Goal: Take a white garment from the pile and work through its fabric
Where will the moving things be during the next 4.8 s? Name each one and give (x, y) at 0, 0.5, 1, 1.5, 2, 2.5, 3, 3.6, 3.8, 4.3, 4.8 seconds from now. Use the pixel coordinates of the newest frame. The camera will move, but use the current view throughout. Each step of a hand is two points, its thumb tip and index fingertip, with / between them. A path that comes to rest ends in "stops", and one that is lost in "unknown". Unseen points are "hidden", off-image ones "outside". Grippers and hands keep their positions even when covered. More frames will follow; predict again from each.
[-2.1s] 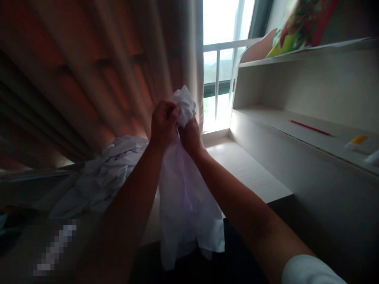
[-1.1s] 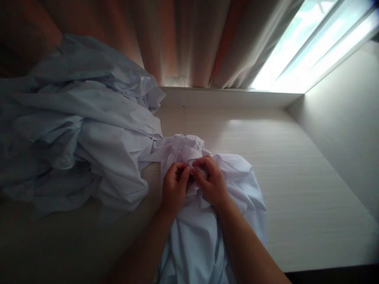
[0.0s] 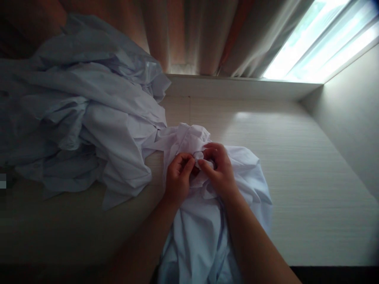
white shirt: (204, 201) (208, 203) (211, 205) (210, 205) (211, 205) (213, 205) (214, 206) (213, 205) (215, 205) (210, 206) (209, 206)
left hand: (196, 159)/(194, 163) (201, 162)/(199, 150) (207, 167)/(204, 153) (208, 167)/(207, 164) (211, 168)/(207, 168) (210, 173)/(201, 159) (199, 160)/(198, 164) (186, 157)/(198, 155) (194, 163)/(205, 152) (200, 162)/(193, 163) (202, 166)/(200, 162)
right hand: (201, 161)/(204, 147) (210, 156)/(213, 152) (211, 155)/(215, 153) (213, 157)/(216, 153) (218, 155)/(220, 156) (224, 150)/(227, 152) (225, 162)/(237, 170) (207, 171)/(213, 174) (222, 167)/(219, 166) (209, 164)/(216, 165) (200, 163)/(203, 164)

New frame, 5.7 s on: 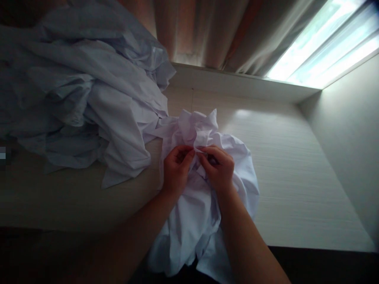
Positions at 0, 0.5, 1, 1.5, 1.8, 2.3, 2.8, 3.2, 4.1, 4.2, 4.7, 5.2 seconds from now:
left hand: (195, 151)/(192, 149) (197, 155)/(194, 156) (194, 151)/(192, 150) (195, 151)/(195, 154) (194, 151)/(193, 154) (192, 152)/(194, 151) (193, 151)/(196, 153) stops
right hand: (200, 155)/(197, 153) (202, 156)/(202, 159) (198, 153)/(197, 154) (202, 151)/(197, 154) (201, 152)/(197, 155) (196, 153)/(196, 151) (196, 154)/(196, 152) (197, 154)/(195, 152) (198, 153)/(198, 153) stops

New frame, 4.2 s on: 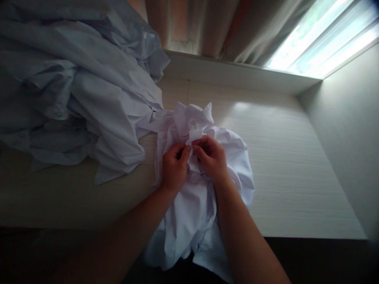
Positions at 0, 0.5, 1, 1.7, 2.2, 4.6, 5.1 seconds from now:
left hand: (190, 147)/(192, 149) (189, 147)/(193, 149) (189, 146)/(192, 149) (194, 149)/(195, 151) stops

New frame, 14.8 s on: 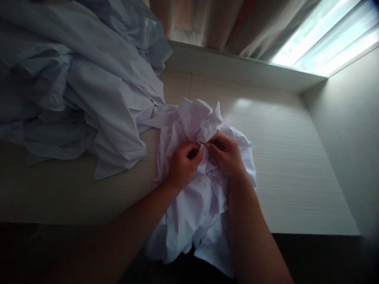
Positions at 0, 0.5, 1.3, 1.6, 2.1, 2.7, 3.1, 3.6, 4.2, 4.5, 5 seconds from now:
right hand: (205, 145)/(206, 146) (205, 145)/(206, 146) (205, 145)/(205, 145) (206, 145)/(205, 145) (206, 144)/(206, 145) (207, 145)/(206, 145) (208, 146)/(206, 147) (206, 150)/(204, 148) (206, 149)/(204, 148) (207, 151)/(205, 148) (209, 153)/(206, 149)

